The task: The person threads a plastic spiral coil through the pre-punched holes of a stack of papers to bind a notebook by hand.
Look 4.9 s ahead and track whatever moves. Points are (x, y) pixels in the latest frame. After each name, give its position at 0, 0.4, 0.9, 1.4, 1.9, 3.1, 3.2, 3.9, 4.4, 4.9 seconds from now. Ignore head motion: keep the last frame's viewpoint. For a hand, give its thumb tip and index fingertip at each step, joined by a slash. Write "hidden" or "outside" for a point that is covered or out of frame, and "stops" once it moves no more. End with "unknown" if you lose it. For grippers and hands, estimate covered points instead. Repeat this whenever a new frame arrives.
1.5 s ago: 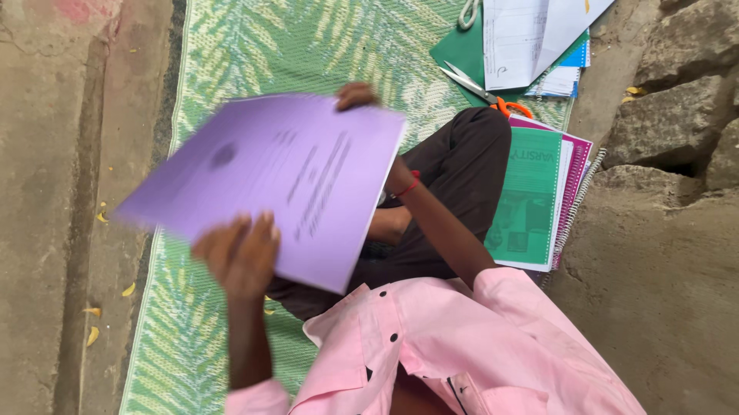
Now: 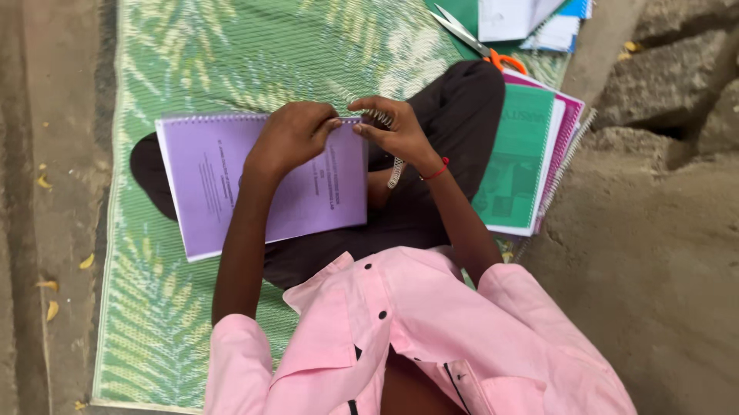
white plastic spiral coil: (390, 127) (385, 127) (384, 126) (402, 138) (409, 117) (443, 141) (439, 141) (449, 148) (436, 148) (438, 151)
left hand: (337, 122)/(333, 121) (330, 120)/(330, 117) (341, 117)/(337, 116) (347, 119)/(342, 116) (350, 119)/(350, 101) (353, 126)/(346, 125) (354, 126)/(347, 126) (349, 111)/(342, 112) (365, 118)/(360, 113) (368, 122)/(361, 116)
right hand: (355, 129)/(350, 109) (352, 125)/(349, 111) (350, 125)/(350, 113) (386, 95)/(379, 71) (383, 111)/(384, 94) (367, 135)/(375, 123) (364, 134)/(373, 121) (382, 121)/(378, 114) (380, 105)/(373, 107) (383, 105)/(380, 108)

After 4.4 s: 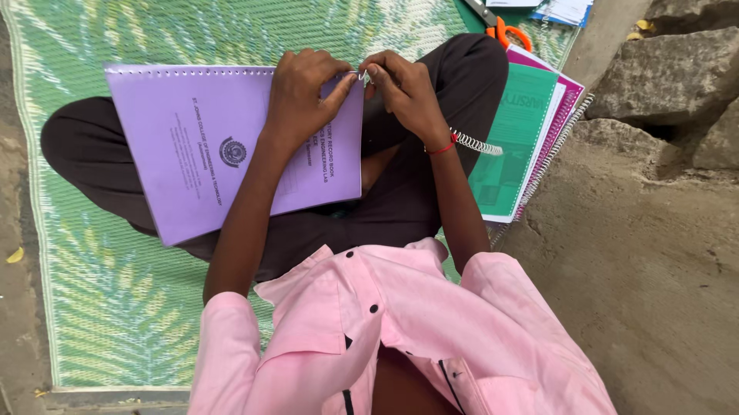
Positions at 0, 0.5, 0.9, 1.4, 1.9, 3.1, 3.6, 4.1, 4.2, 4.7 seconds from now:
white plastic spiral coil: (430, 119) (431, 122) (430, 139) (431, 145) (430, 145) (427, 149) (429, 134) (427, 136) (426, 139) (420, 158)
left hand: (353, 79)/(346, 72) (356, 84)/(348, 77) (359, 103)/(348, 92) (362, 123)/(360, 110) (358, 121)/(359, 110) (359, 138)/(359, 125) (367, 113)/(362, 91) (363, 122)/(364, 113) (361, 128)/(363, 118) (354, 142)/(350, 138)
right hand: (370, 65)/(362, 66) (373, 64)/(369, 67) (370, 86)/(366, 80) (365, 128)/(373, 110) (365, 122)/(376, 110) (367, 136)/(374, 116) (374, 109)/(374, 100) (373, 122)/(381, 107) (373, 128)/(381, 116) (366, 150)/(370, 139)

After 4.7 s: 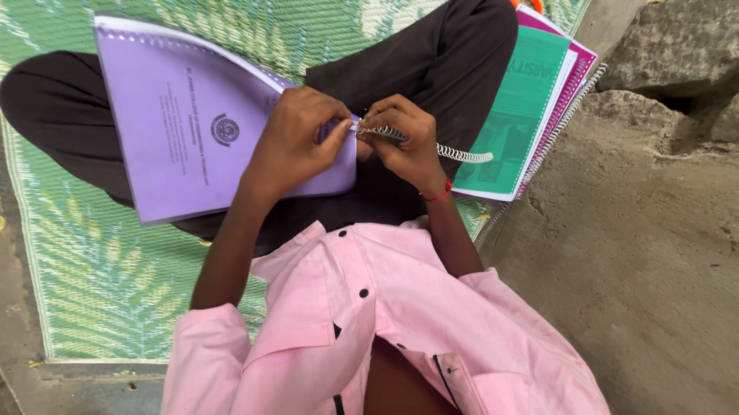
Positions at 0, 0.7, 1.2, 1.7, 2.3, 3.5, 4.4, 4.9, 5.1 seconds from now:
purple-covered punched paper stack: (231, 128) (234, 128) (231, 132) (223, 145) (222, 145) (229, 138) stops
white plastic spiral coil: (420, 144) (423, 148) (424, 135) (425, 138) (415, 126) (414, 128) (415, 126) stops
left hand: (348, 127)/(343, 122) (347, 134)/(348, 122) (357, 121)/(360, 104) (347, 104)/(358, 87) (349, 99)/(356, 73) (342, 85)/(339, 77) (345, 95)/(346, 86) (333, 88)/(347, 71) (344, 86)/(347, 75)
right hand: (361, 134)/(366, 124) (359, 136)/(365, 123) (365, 120)/(370, 107) (367, 107)/(376, 91) (357, 86)/(361, 76) (358, 81)/(365, 70) (354, 90)/(360, 76) (350, 93)/(360, 77) (347, 87)/(359, 72)

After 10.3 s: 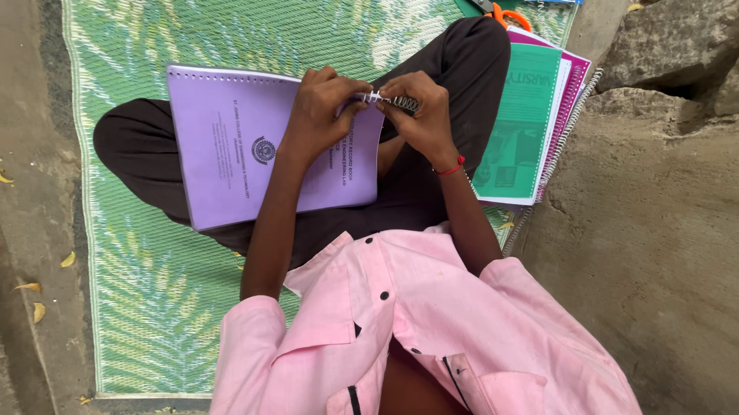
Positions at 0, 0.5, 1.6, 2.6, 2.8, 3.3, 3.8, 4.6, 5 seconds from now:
left hand: (362, 104)/(366, 89) (364, 106)/(366, 90) (351, 92)/(360, 82) (354, 101)/(355, 85) (354, 100)/(354, 86) (349, 99)/(357, 69) (354, 95)/(357, 81) (349, 89)/(358, 75) (350, 92)/(359, 74)
right hand: (377, 103)/(385, 92) (373, 105)/(383, 91) (366, 96)/(372, 82) (366, 95)/(374, 83) (365, 95)/(371, 83) (359, 98)/(365, 84) (376, 92)/(377, 80) (374, 97)/(377, 82) (375, 90)/(377, 83)

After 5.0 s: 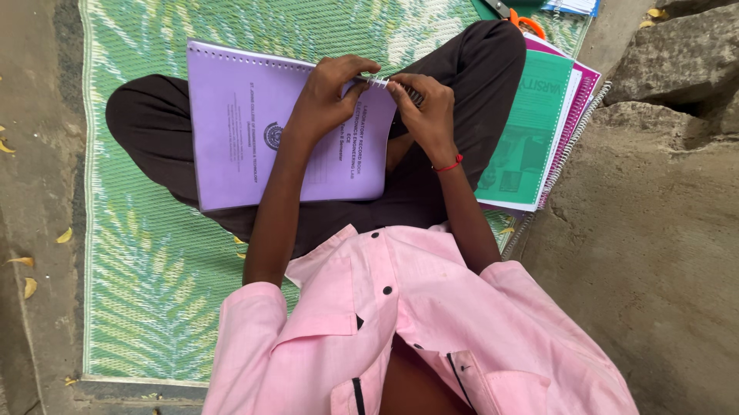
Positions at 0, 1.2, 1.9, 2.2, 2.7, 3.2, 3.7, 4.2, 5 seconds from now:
left hand: (367, 85)/(377, 67) (366, 86)/(374, 76) (370, 92)/(373, 76) (365, 88)/(362, 79) (365, 91)/(366, 78) (363, 91)/(368, 74) (368, 90)/(367, 68) (365, 86)/(373, 72) (368, 92)/(382, 68)
right hand: (391, 86)/(393, 78) (387, 86)/(391, 75) (384, 94)/(389, 78) (386, 94)/(390, 81) (374, 87)/(381, 74) (376, 91)/(383, 77) (387, 91)/(391, 77) (385, 89)/(393, 78) (383, 96)/(392, 84)

